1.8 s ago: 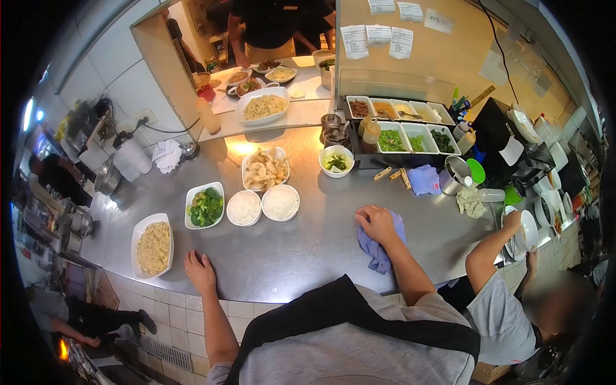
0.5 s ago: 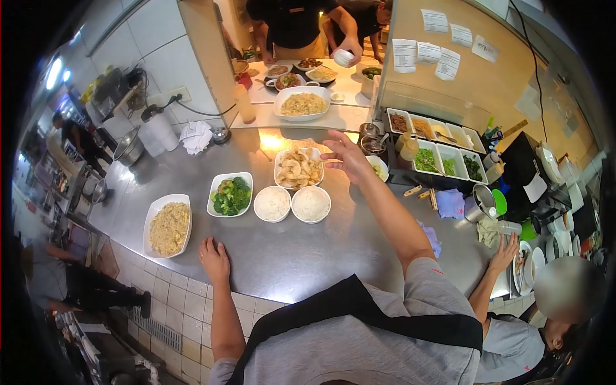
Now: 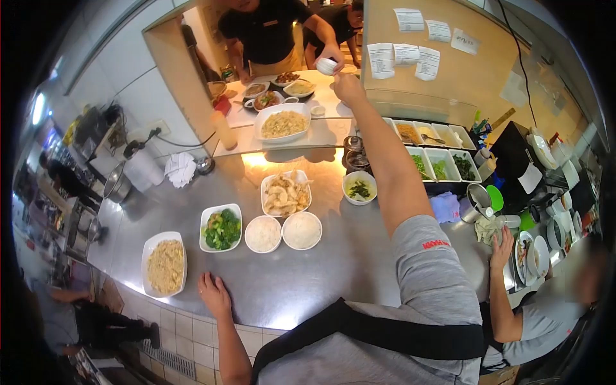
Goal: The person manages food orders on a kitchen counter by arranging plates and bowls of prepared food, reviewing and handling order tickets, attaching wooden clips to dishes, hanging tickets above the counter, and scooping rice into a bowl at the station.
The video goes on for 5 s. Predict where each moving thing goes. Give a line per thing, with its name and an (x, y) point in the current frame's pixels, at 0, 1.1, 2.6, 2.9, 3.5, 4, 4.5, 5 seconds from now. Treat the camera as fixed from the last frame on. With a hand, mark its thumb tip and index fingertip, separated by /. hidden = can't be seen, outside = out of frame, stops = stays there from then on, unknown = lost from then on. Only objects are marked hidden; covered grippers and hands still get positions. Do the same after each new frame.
small white sauce dishes: (326, 65) (318, 93) (370, 243) stops
right hand: (338, 86)/(339, 81) (324, 94)/(324, 94) (426, 177)/(425, 170) (424, 75)/(428, 73) (402, 68)/(403, 70) (404, 70)/(409, 69) (399, 68)/(401, 70) (408, 82)/(409, 82)

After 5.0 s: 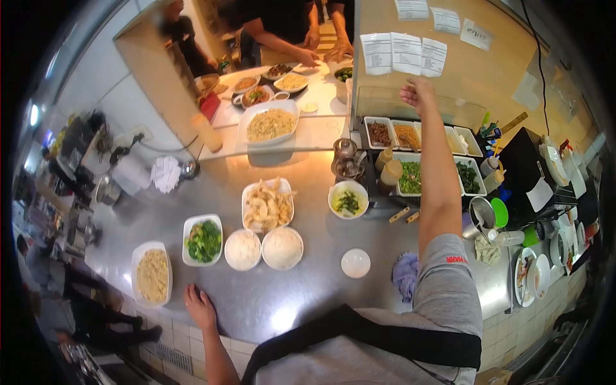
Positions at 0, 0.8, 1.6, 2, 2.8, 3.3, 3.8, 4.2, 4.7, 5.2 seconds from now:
square white bowl of broccoli: (203, 241) (203, 241) (203, 241) (203, 230) (202, 231) (202, 231) (202, 231) (202, 231) (202, 243) (194, 278)
left hand: (201, 293)/(192, 286) (195, 289)/(187, 282) (195, 260)/(198, 257) (196, 251)/(199, 246) (197, 252)/(197, 247) (197, 253)/(197, 247) (198, 253)/(197, 248) (197, 253)/(197, 248) (196, 265)/(195, 258) (189, 300)/(188, 293)
right hand: (409, 80)/(410, 79) (400, 292)/(401, 280) (401, 293)/(402, 281) (403, 296)/(406, 284) unknown

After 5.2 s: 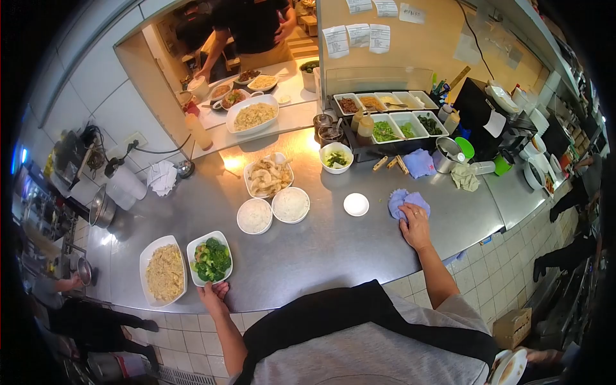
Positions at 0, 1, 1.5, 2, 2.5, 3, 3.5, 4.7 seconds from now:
white dish of fried rice: (164, 271) (157, 258) (132, 219) stops
wooden clip: hidden hidden hidden hidden hidden hidden (289, 308) (260, 313)
left hand: (208, 281)/(205, 277) (164, 279)/(162, 277) (177, 283)/(179, 279) (234, 307)/(221, 302) (301, 304)/(294, 297) (248, 310)/(243, 305) (292, 316)/(293, 303) (256, 322)/(258, 315)
right hand: (404, 221)/(403, 207) (402, 221)/(399, 208) (404, 221)/(401, 207) (406, 212)/(410, 199) (400, 265)/(402, 252) (396, 313)/(394, 305) (324, 338)/(324, 328) (258, 310)/(261, 306)

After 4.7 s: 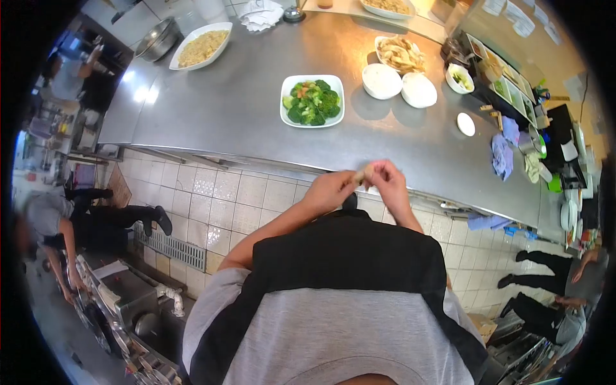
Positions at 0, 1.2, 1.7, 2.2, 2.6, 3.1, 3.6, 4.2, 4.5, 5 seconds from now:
blue-purple wiping cloth: (501, 157) (503, 154) (505, 162) (503, 157) (505, 167) (503, 174) (494, 183) (489, 172) (513, 165) (510, 164)
square white bowl of broccoli: (312, 102) (396, 151) (473, 171) (474, 172) (474, 171) (472, 170) (472, 169) (393, 160) (290, 114) (247, 59)
wooden clip: (362, 175) (396, 118) (470, 136) (470, 136) (471, 136) (469, 135) (469, 134) (375, 120) (265, 89) (219, 60)
left hand: (350, 185)/(353, 178) (367, 154)/(373, 146) (459, 181)/(458, 167) (463, 183)/(460, 169) (464, 184)/(461, 169) (464, 184)/(461, 169) (465, 184)/(461, 169) (391, 184)/(379, 165) (294, 136)/(279, 125) (357, 87)/(348, 80)
right hand: (369, 170)/(370, 167) (496, 166)/(500, 165) (501, 166)/(502, 165) (505, 164)/(508, 159) (501, 183)/(500, 179) (505, 181)/(506, 179) (501, 171)/(504, 172) (491, 171)/(493, 161) (514, 149)/(514, 141) (438, 93)/(429, 89)

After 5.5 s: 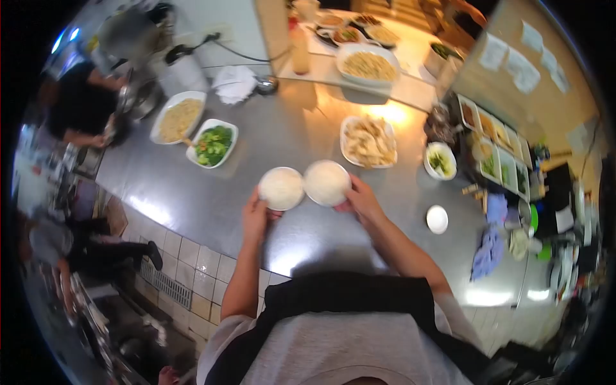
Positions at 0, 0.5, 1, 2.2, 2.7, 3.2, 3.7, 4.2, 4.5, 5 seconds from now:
round bowl of white rice: (281, 188) (293, 156) (308, 133) stops
round bowl of white rice: (326, 182) (315, 106) stops
strip of printed order tickets: hidden hidden hidden (101, 26) (127, 64) (178, 113) (230, 202) (190, 248) (179, 259) (163, 269)
left hand: (267, 201)/(265, 184) (278, 169)/(276, 155) (294, 146)/(293, 135) (97, 29)/(90, 28) (127, 80)/(136, 65) (171, 104)/(180, 90) (243, 220)/(242, 198) (234, 263)/(230, 242) (212, 275)/(201, 254) (177, 281)/(163, 268)
right hand: (344, 190)/(338, 174) (334, 175)/(337, 165) (378, 162)/(382, 150) (298, 117)/(302, 134) (131, 66)/(142, 53) (283, 120)/(256, 78) (219, 177)/(250, 174) (190, 265)/(185, 248) (186, 273)/(181, 263) (166, 274)/(167, 268)

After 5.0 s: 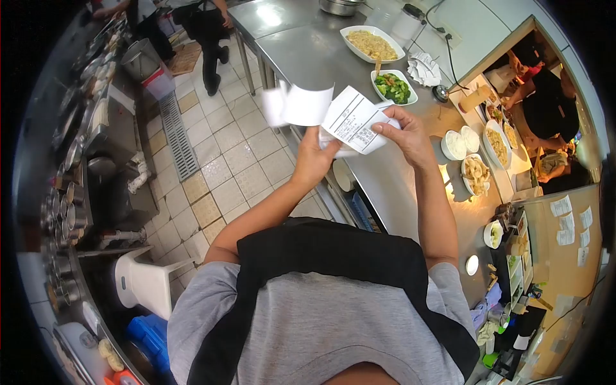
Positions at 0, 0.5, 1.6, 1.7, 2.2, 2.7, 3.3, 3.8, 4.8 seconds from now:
strip of printed order tickets: (352, 119) (324, 127) (320, 125) (319, 123) (341, 143) (399, 165) (310, 127) (211, 103) (203, 38)
left hand: (339, 139)/(332, 118) (321, 133)/(318, 120) (290, 129)/(295, 109) (284, 124)/(289, 106) (313, 157)/(321, 142) (384, 180)/(389, 175) (290, 127)/(296, 124) (198, 105)/(204, 105) (188, 43)/(192, 42)
right hand: (374, 127)/(376, 123) (346, 123)/(355, 119) (349, 130)/(341, 113) (353, 134)/(345, 110) (366, 136)/(361, 119) (409, 159)/(404, 145) (348, 125)/(340, 120) (226, 87)/(223, 87) (220, 27)/(217, 28)

